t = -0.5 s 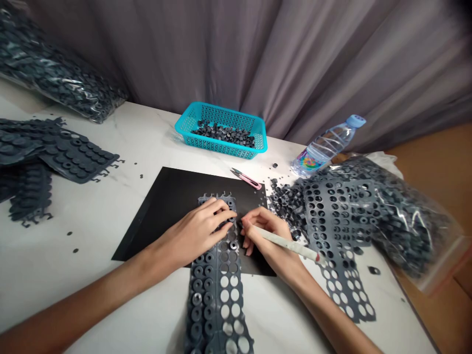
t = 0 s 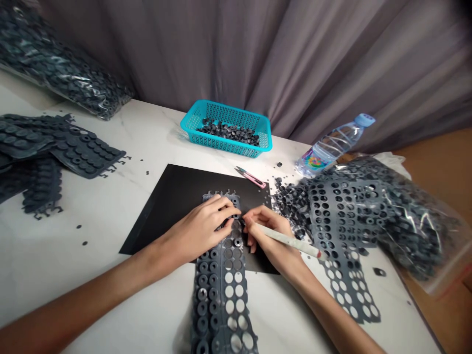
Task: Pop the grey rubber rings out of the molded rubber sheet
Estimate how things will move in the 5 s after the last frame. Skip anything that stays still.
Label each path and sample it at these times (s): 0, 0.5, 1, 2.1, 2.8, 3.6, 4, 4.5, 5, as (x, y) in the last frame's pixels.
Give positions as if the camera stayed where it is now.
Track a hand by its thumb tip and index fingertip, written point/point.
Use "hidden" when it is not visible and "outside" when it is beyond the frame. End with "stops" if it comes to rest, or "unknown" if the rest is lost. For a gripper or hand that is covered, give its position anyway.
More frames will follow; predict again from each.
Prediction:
white pen-like tool: (284, 239) (283, 239) (282, 241) (287, 237) (284, 234) (275, 237) (275, 237) (281, 232) (278, 233)
small grey rubber ring: hidden (238, 218) (220, 176) (239, 198) hidden hidden hidden hidden hidden
left hand: (233, 218)/(242, 215) (234, 219)/(240, 216) (224, 172)/(226, 177) (241, 189)/(247, 196) (228, 213)/(232, 211) (225, 221)/(232, 214) (229, 219)/(232, 219) stops
right hand: (247, 223)/(248, 223) (245, 221)/(246, 223) (246, 223)/(246, 224) (249, 211)/(249, 218) (246, 218)/(245, 221) (240, 223)/(241, 223) (239, 222)/(239, 224) (244, 217)/(246, 218) (242, 221)/(243, 220)

